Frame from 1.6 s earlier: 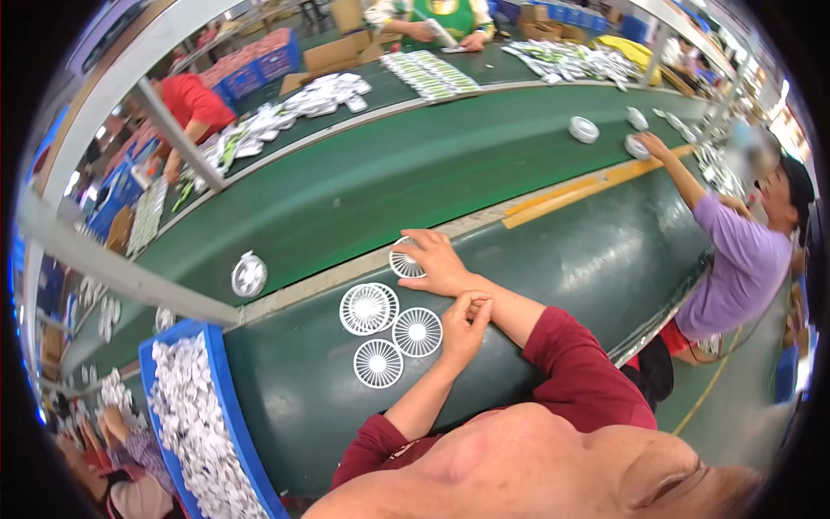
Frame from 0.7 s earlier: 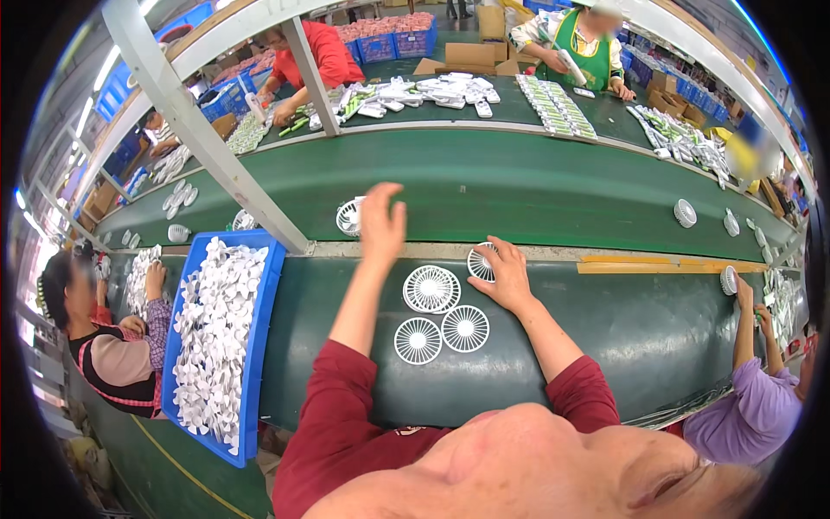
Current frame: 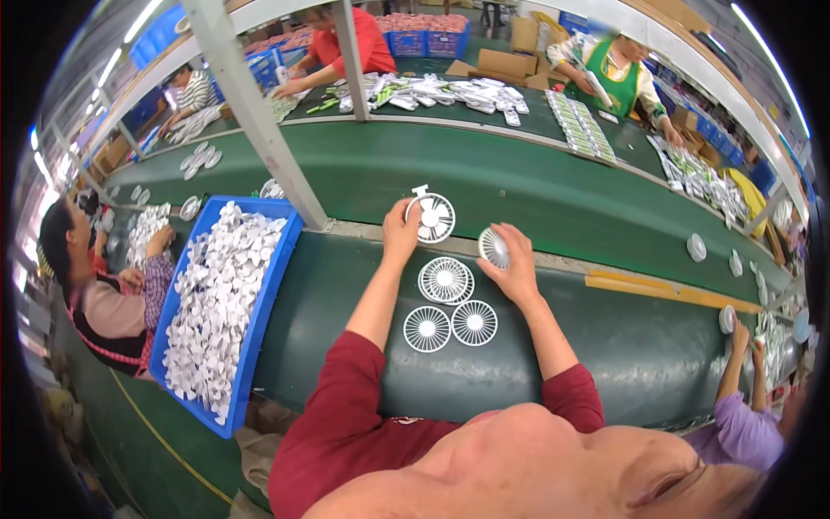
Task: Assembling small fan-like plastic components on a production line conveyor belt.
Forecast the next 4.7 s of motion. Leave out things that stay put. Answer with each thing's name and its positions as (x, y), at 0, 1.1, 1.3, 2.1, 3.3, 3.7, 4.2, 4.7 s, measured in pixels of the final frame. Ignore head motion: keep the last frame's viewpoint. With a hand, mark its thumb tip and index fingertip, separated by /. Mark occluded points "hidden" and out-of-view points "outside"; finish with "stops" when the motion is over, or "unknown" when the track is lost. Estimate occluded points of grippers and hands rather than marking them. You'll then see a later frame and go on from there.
white fan housing with blades: (432, 217) (424, 223) (476, 216) (515, 219) stops
white round fan grille: (494, 248) (430, 220) (476, 216) (516, 217) stops
white fan housing with blades: (272, 191) (272, 191) (272, 191) (272, 191) (272, 191) (272, 191) (372, 195) (417, 210)
white round fan grille: (444, 279) (444, 279) (444, 279) (444, 289) (438, 246) (437, 245) (442, 244) (445, 223)
left hand: (413, 205)/(409, 200) (447, 214)/(437, 199) (430, 216)/(424, 206) (418, 222)/(416, 217) (409, 226)/(407, 218) (372, 190)/(360, 176) (369, 195)/(362, 178) (412, 200)/(406, 198)
right hand: (477, 263)/(491, 228) (459, 219)/(457, 197) (487, 215)/(496, 186) (454, 313)/(445, 270) (437, 262)/(434, 229) (432, 262)/(433, 232) (435, 263)/(435, 230) (436, 243)/(443, 202)

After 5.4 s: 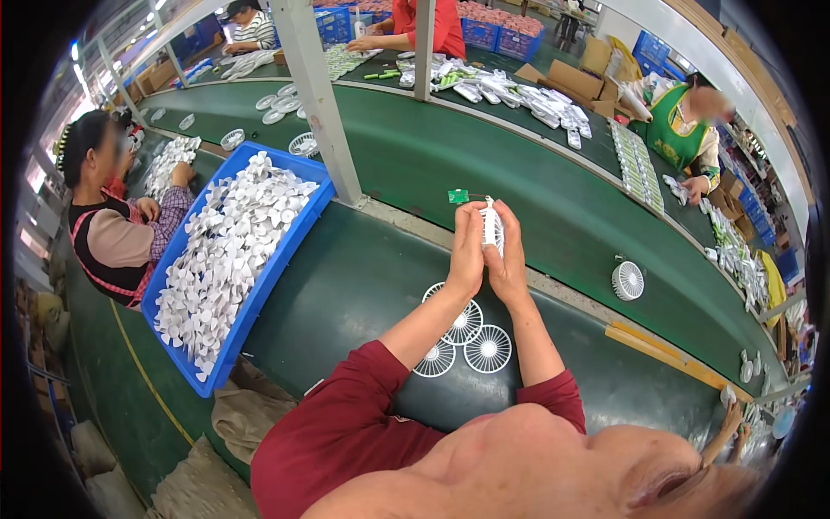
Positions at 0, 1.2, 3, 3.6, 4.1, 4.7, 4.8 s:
white fan housing with blades: (489, 227) (618, 272) stops
white round fan grille: (497, 230) (622, 271) stops
white fan housing with blades: (305, 145) (305, 145) (305, 145) (305, 145) (353, 151) (424, 203) (441, 221)
white round fan grille: (462, 320) (455, 307) (500, 262) (502, 264) (481, 251) (520, 259) (528, 259)
left hand: (469, 213)/(483, 206) (444, 213)/(447, 209) (447, 217)/(448, 214) (446, 219)/(448, 215) (398, 163)/(400, 149) (433, 192)/(431, 189) (455, 205)/(459, 204)
right hand: (480, 245)/(495, 206) (445, 329)/(446, 287) (475, 276)/(492, 244) (477, 277)/(493, 245) (469, 274)/(487, 243) (467, 263)/(492, 230) (471, 259)/(499, 224)

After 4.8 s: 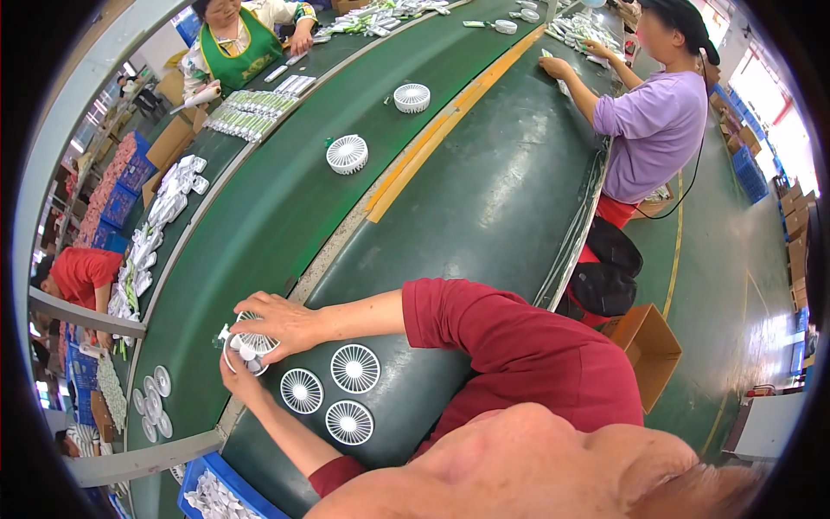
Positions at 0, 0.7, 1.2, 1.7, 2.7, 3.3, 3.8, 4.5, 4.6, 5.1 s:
white fan housing with blades: (246, 353) (253, 349) (242, 353) (244, 309) hidden (248, 265) stops
white round fan grille: (255, 333) (258, 348) (246, 346) (249, 303) hidden (246, 264) stops
white fan housing with blades: outside outside outside outside outside outside outside (201, 391) (206, 381) (221, 362)
white round fan grille: (301, 391) (301, 391) (301, 391) (301, 391) (292, 398) (312, 378) (299, 363) (281, 342) (279, 348) (277, 339)
left hand: (226, 350)/(227, 341) (231, 349)/(238, 331) (232, 355)/(222, 343) (239, 344)/(212, 342) outside outside (229, 362)/(232, 349) (193, 391)/(189, 387) (200, 385)/(191, 378) (217, 360)/(211, 360)
right hand: (267, 362)/(236, 330) (269, 376)/(236, 347) (256, 366)/(231, 332) (256, 319)/(239, 285) (301, 414)/(281, 410) (324, 383)/(299, 380) (289, 364)/(267, 341) (298, 357)/(264, 335) (297, 360)/(262, 338) (294, 352)/(259, 332)

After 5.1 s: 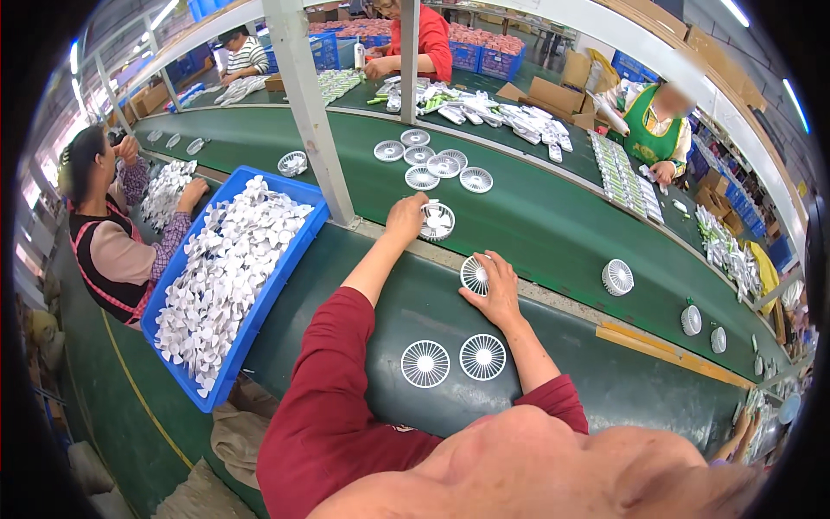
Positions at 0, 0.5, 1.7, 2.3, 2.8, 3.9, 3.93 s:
white fan housing with blades: (436, 221) (473, 245) (652, 289) stops
white round fan grille: (476, 275) (481, 251) (654, 287) stops
left hand: (421, 211)/(419, 204) (459, 228)/(465, 228) (452, 259)/(464, 235) (462, 259)/(462, 233) stops
right hand: (463, 292)/(476, 256) (462, 269)/(480, 227) (513, 254)/(525, 235) (439, 286)/(446, 271) (439, 287)/(457, 250) (446, 289)/(463, 269) (447, 291)/(463, 272)

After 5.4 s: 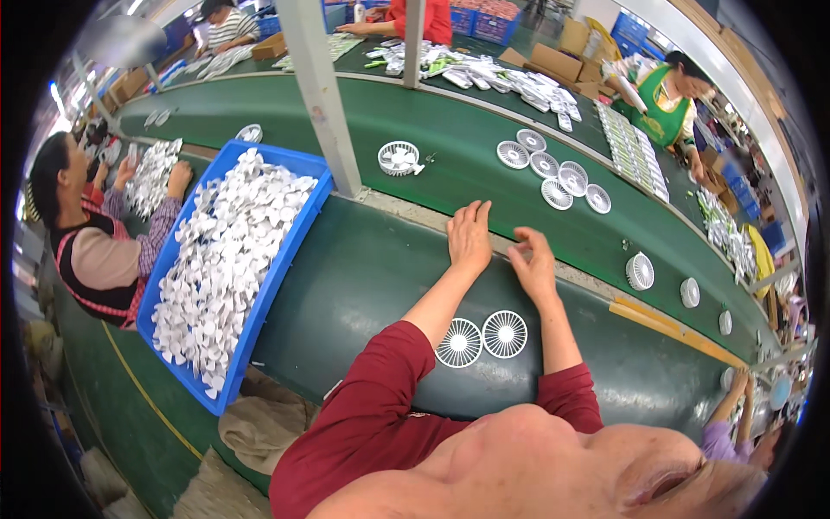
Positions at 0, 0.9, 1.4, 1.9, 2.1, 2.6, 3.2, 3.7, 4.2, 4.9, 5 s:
bunch of white round fan grilles: (555, 171) (555, 171) (629, 184) (611, 194) (606, 174) (578, 162) (616, 181) (628, 234) (650, 264) (599, 303) (590, 313)
left hand: (477, 228)/(483, 203) (464, 232)/(477, 205) (478, 233)/(493, 209) (474, 234)/(484, 212) (474, 231)/(484, 210) (480, 237)/(489, 217) (486, 229)/(492, 211) (550, 192)/(554, 167) (592, 231)/(597, 223) (547, 289)/(550, 270) (530, 295)/(535, 280)
right hand: (507, 252)/(517, 232) (593, 195)/(607, 195) (612, 180)/(620, 180) (595, 186)/(596, 187) (596, 169)/(593, 173) (571, 154)/(583, 164) (600, 168)/(598, 176) (577, 208)/(593, 209) (617, 234)/(624, 239) (556, 272)/(551, 269) (548, 289)/(544, 280)

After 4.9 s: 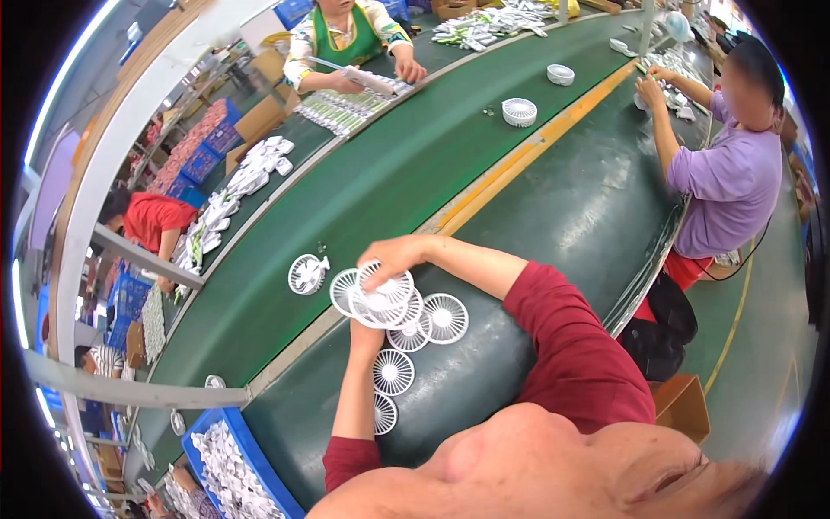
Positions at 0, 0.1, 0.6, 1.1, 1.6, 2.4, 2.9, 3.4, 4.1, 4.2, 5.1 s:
white fan housing with blades: (306, 274) (306, 274) (318, 264) (323, 271) (334, 264) (346, 320) (357, 321) (363, 291) (402, 203) stops
bunch of white round fan grilles: (381, 295) (389, 306) (418, 337) (429, 341) stops
white round fan grille: (350, 292) (356, 302) (355, 319) (397, 241) (393, 249) (357, 318) (373, 315) (371, 287) (401, 201) stops
left hand: (385, 297)/(376, 280) (383, 316)/(376, 299) (339, 281)/(317, 253) (373, 299)/(348, 267) (327, 246)/(326, 239) (304, 307)/(331, 281) (319, 329)/(305, 303) (330, 311)/(303, 295) (392, 345)/(374, 329) (393, 345)/(375, 328) (394, 341)/(377, 322)
right hand: (363, 291)/(367, 286) (375, 306)/(372, 299) (393, 331)/(393, 325) (379, 237)/(387, 227) (392, 273)/(389, 252) (359, 350)/(321, 317) (344, 335)/(318, 301) (336, 308)/(323, 274) (386, 314)/(362, 294) (393, 319)/(365, 299) (394, 274)/(388, 255)

